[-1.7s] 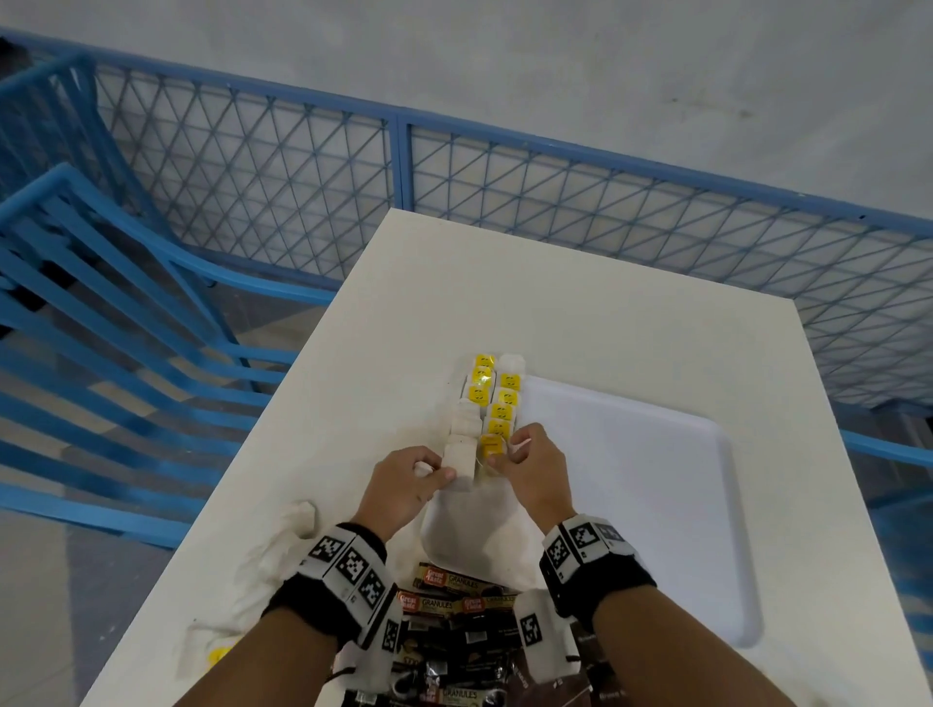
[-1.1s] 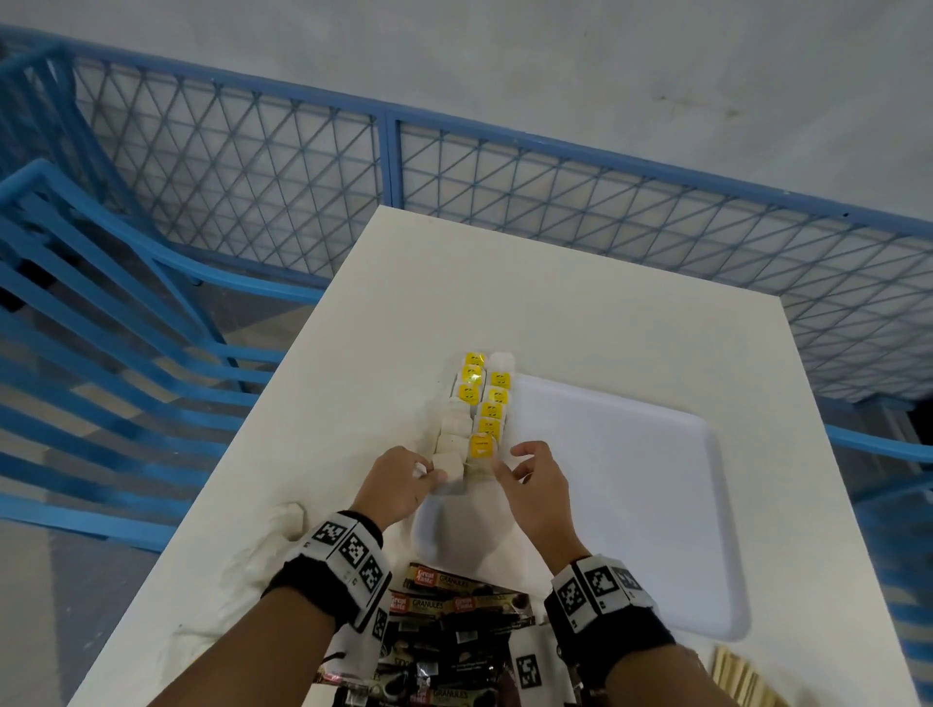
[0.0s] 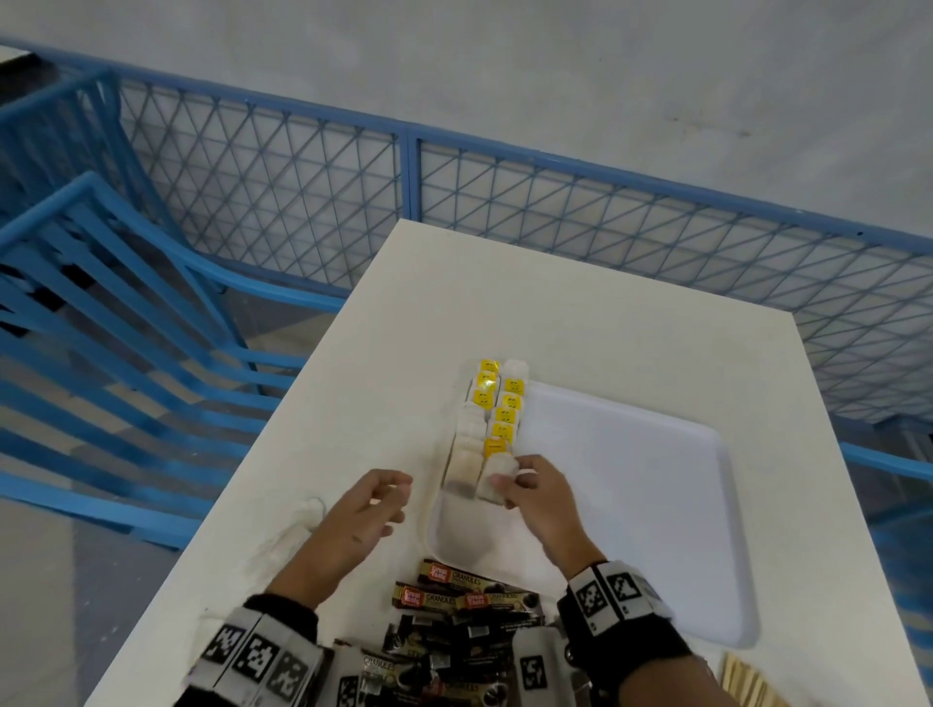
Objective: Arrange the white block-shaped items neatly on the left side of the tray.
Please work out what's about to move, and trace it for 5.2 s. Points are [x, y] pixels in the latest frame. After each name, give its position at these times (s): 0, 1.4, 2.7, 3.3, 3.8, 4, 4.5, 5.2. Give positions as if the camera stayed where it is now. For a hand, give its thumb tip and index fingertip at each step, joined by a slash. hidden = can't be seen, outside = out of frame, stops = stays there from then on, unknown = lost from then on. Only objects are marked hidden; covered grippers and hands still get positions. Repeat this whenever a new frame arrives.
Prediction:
bunch of white tea bags: [280, 554] [272, 582] [270, 584] [296, 545] [358, 535] [363, 536] [334, 532] [340, 530]
white tea bag: hidden hidden hidden hidden hidden [401, 542] [485, 497] [457, 487]
white tea bag with yellow tag: hidden [234, 641] [262, 592] [268, 533] [344, 535] [337, 527] [307, 527] [313, 523]
left hand: [404, 484]/[416, 482] [275, 646]/[249, 630] [290, 590]/[275, 568] [298, 521]/[311, 512] [369, 485]/[393, 493] [396, 543]/[394, 492] [366, 509]/[361, 489] [362, 506]/[365, 491]
right hand: [493, 475]/[505, 466] [345, 543]/[354, 541] [303, 549]/[298, 535] [352, 524]/[358, 506] [380, 509]/[397, 497] [405, 514]/[422, 522] [485, 512]/[486, 503] [451, 500]/[470, 499]

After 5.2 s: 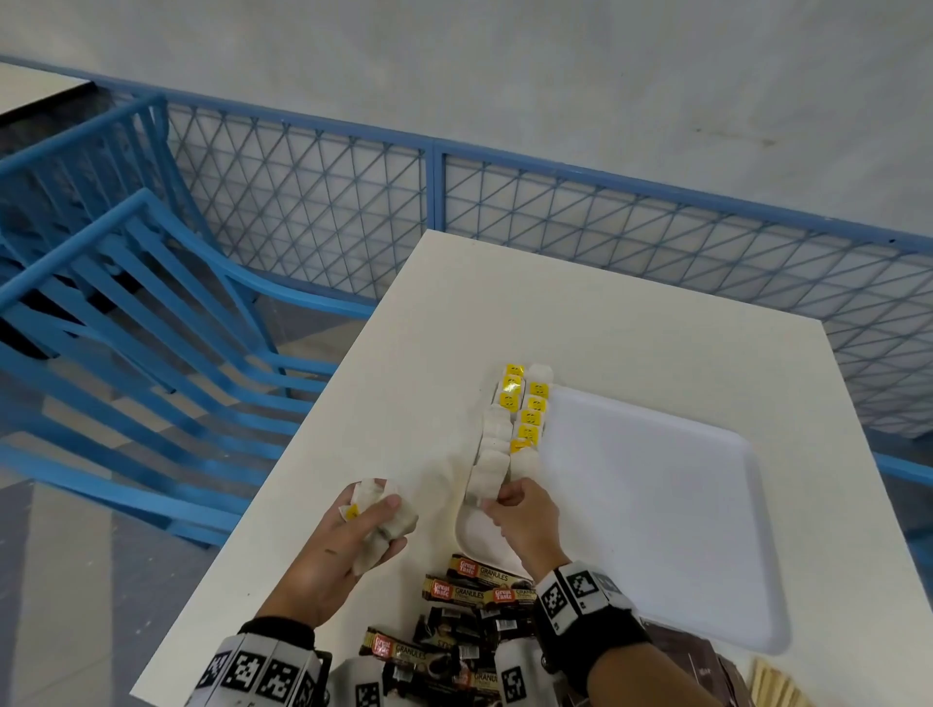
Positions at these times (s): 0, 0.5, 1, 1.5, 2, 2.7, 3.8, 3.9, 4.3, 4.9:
bunch of white tea bags: [378, 519] [404, 515] [398, 513] [385, 517] [385, 512] [390, 514] [390, 511] [397, 514] [404, 504] [408, 514]
white tea bag: hidden [430, 510] [452, 513] [529, 476] [520, 482] [519, 488] [522, 481] stops
white tea bag: hidden hidden hidden hidden hidden hidden [468, 511] [467, 509] [454, 525] [516, 499]
white tea bag with yellow tag: [353, 512] [383, 511] [380, 508] [366, 514] [368, 507] [370, 507] [382, 503] [390, 506] [398, 504] [398, 498]
left hand: [398, 498]/[399, 485] [446, 504]/[427, 491] [435, 514]/[424, 489] [419, 506]/[410, 495] [424, 498]/[410, 485] [412, 496]/[412, 484] [428, 492]/[419, 492] [440, 500]/[428, 495] [444, 509]/[433, 496] [436, 505]/[433, 485]
right hand: [479, 498]/[497, 497] [430, 512]/[435, 507] [457, 529]/[453, 525] [535, 487]/[541, 476] [523, 486]/[529, 479] [530, 492]/[551, 470] [477, 519]/[470, 505] [476, 518]/[468, 507] [465, 536]/[462, 533] [529, 509]/[540, 505]

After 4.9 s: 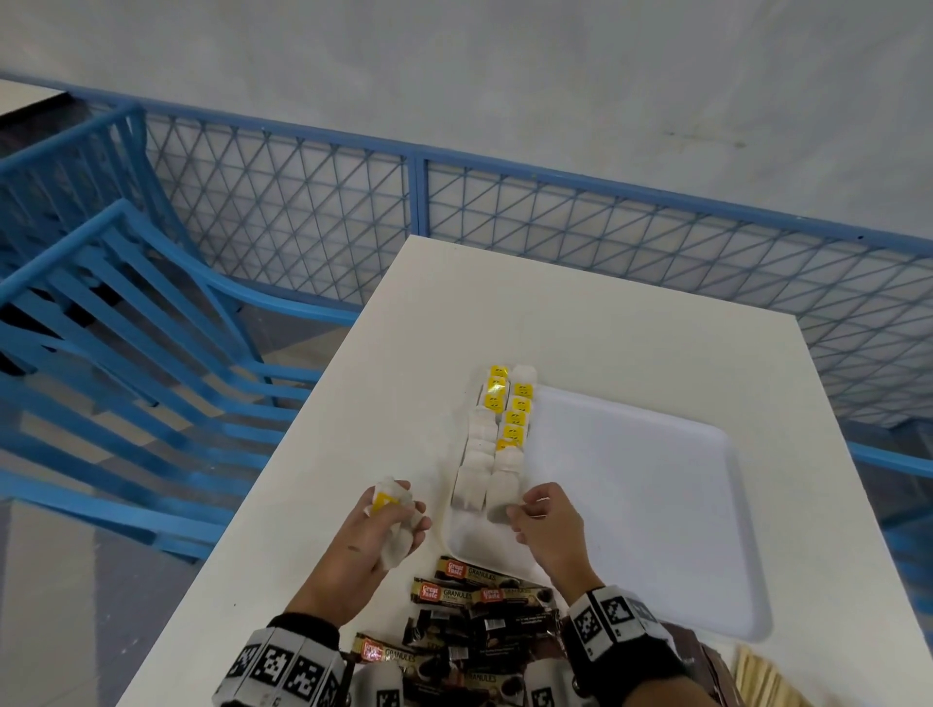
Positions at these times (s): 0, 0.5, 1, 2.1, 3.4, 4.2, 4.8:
bunch of white tea bags: [394, 518] [414, 526] [419, 542] [422, 529] [419, 549] [378, 512] [392, 502]
white tea bag: [501, 499] [475, 492] hidden hidden [470, 489] hidden hidden
white tea bag with yellow tag: [383, 501] [405, 514] [421, 515] [472, 487] [468, 539] [470, 496] [471, 494]
left hand: [420, 507]/[418, 488] [432, 513]/[439, 489] [429, 493]/[451, 491] [436, 530]/[459, 507] [423, 561]/[468, 540] [395, 515]/[403, 496] [427, 509]/[421, 490]
right hand: [515, 508]/[525, 504] [483, 489]/[490, 491] [428, 521]/[438, 515] [471, 499]/[463, 478] [467, 555]/[482, 551] [462, 505]/[486, 495] [424, 522]/[422, 507]

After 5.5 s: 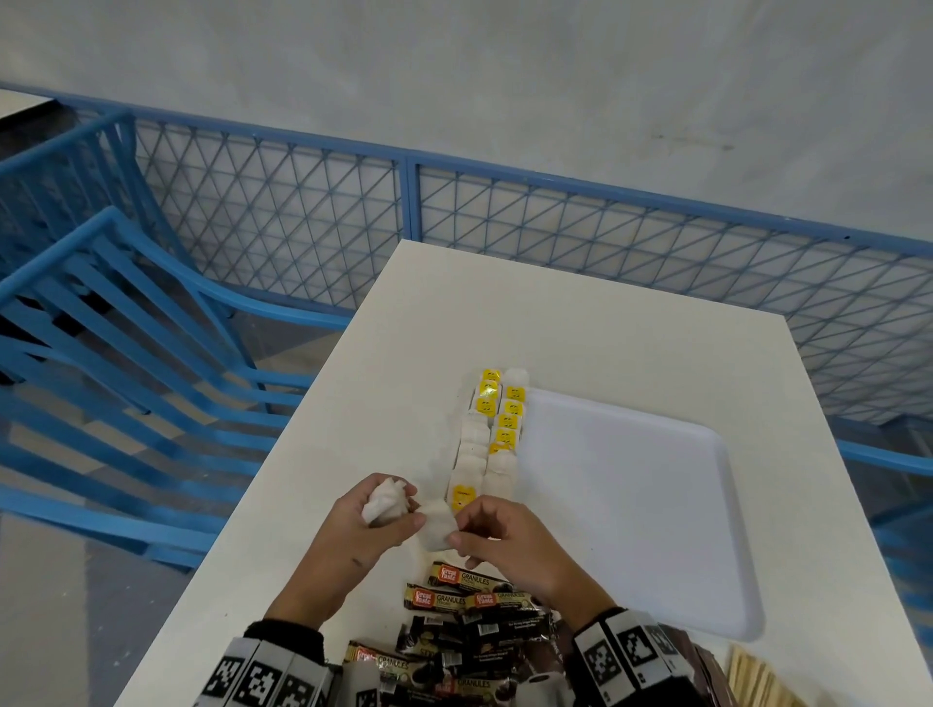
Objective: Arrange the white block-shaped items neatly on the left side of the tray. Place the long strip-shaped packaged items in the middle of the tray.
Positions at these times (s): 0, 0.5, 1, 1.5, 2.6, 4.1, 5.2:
bunch of white tea bags: [386, 504] [382, 520] [395, 510] [397, 511] [453, 515] [461, 534] [456, 523]
white tea bag: [436, 526] [497, 508] [494, 512] hidden [494, 508] [494, 508] hidden
white tea bag: hidden hidden hidden [428, 515] [493, 528] [489, 531] [478, 546]
bunch of black coffee stick sachets: [455, 634] [455, 634] [455, 634] [455, 634] [455, 634] [455, 634] [434, 665]
left hand: [422, 515]/[417, 497] [397, 512]/[404, 491] [409, 519]/[418, 495] [427, 508]/[430, 494] [460, 526]/[441, 527] [436, 516]/[446, 522] [355, 682]/[339, 674]
right hand: [448, 537]/[453, 534] [504, 519]/[518, 516] [498, 511]/[518, 501] [433, 531]/[433, 514] [491, 536]/[507, 533] [471, 554]/[481, 549] [436, 685]/[436, 645]

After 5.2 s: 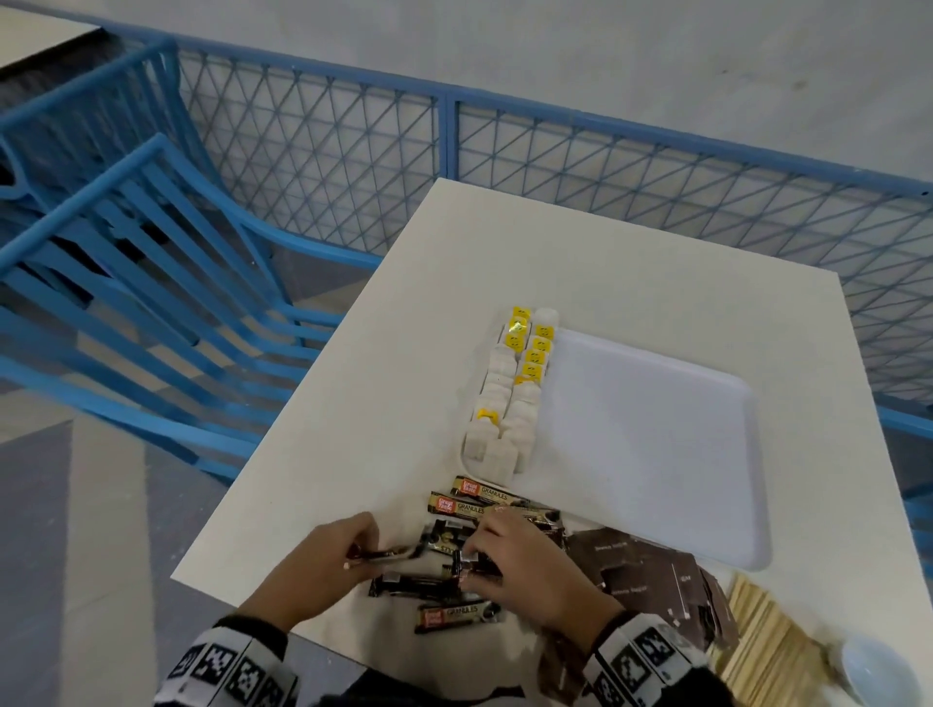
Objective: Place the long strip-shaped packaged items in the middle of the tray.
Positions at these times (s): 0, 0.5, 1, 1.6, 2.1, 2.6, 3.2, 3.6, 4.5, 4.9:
bunch of black coffee stick sachets: [455, 551] [458, 562] [476, 547] [479, 551] [481, 539] [496, 532] [511, 439] [514, 429] [508, 417] [497, 407]
black and gold coffee stick sachet: hidden hidden hidden [505, 517] [537, 476] [562, 476] [531, 438] [540, 424] [565, 432] [572, 429]
left hand: [383, 566]/[370, 555] [427, 599]/[440, 551] [466, 604]/[464, 573] [466, 609]/[472, 581] [487, 563]/[482, 531] [503, 548]/[502, 540] [530, 411]/[528, 407] [543, 431]/[547, 412] [550, 436]/[547, 418] [535, 420]/[528, 414]
right hand: [455, 572]/[456, 542] [483, 608]/[489, 602] [513, 541]/[511, 497] [515, 525]/[509, 497] [523, 480]/[525, 467] [540, 481]/[543, 480] [527, 415]/[503, 416] [530, 439]/[529, 398] [565, 440]/[542, 419] [577, 437]/[564, 428]

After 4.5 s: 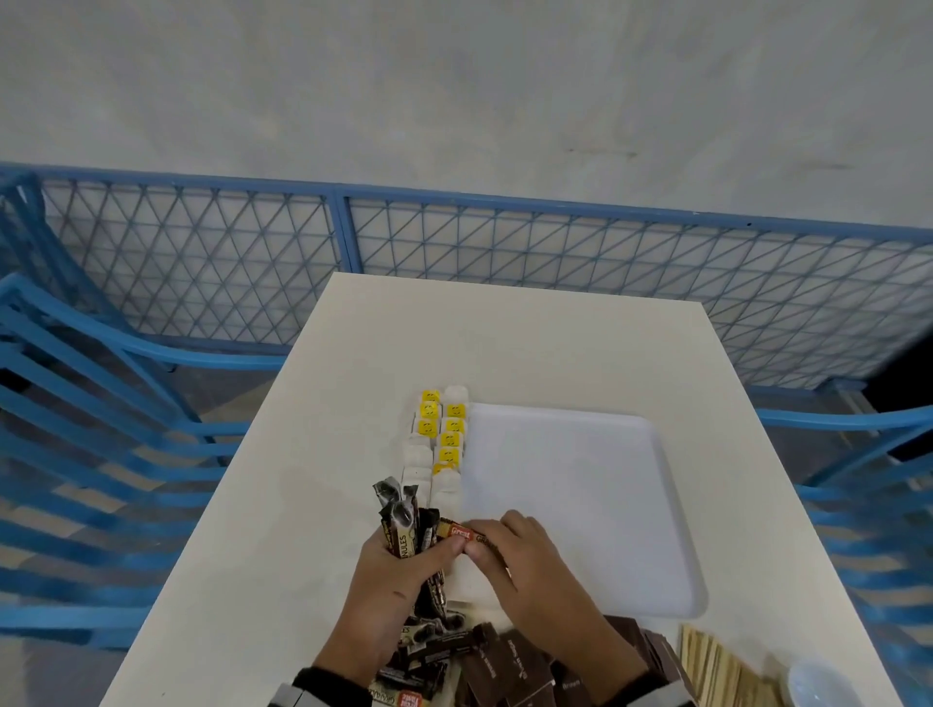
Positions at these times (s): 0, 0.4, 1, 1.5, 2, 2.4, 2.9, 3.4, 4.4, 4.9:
bunch of black coffee stick sachets: [408, 536] [392, 531] [375, 511] [374, 499] [384, 496] [394, 485] [403, 494] [393, 499] [379, 495] [390, 491]
black and gold coffee stick sachet: [469, 536] [480, 528] [505, 430] [494, 409] stops
black and gold coffee stick sachet: hidden hidden hidden hidden hidden hidden [446, 514] [473, 493] [496, 427] [495, 424]
left hand: [461, 539]/[457, 518] [442, 527]/[436, 519] [407, 496]/[410, 497] [401, 481]/[402, 488] [410, 482]/[412, 485] [428, 469]/[432, 478] [437, 485]/[446, 472] [430, 486]/[436, 486] [404, 481]/[410, 474] [411, 482]/[416, 472]
right hand: [470, 546]/[454, 518] [491, 531]/[477, 524] [536, 440]/[538, 437] [516, 408]/[520, 409] [519, 407]/[531, 403] [432, 487]/[439, 491] [438, 511]/[444, 504] [476, 509]/[471, 490] [520, 435]/[520, 433] [518, 423]/[520, 426]

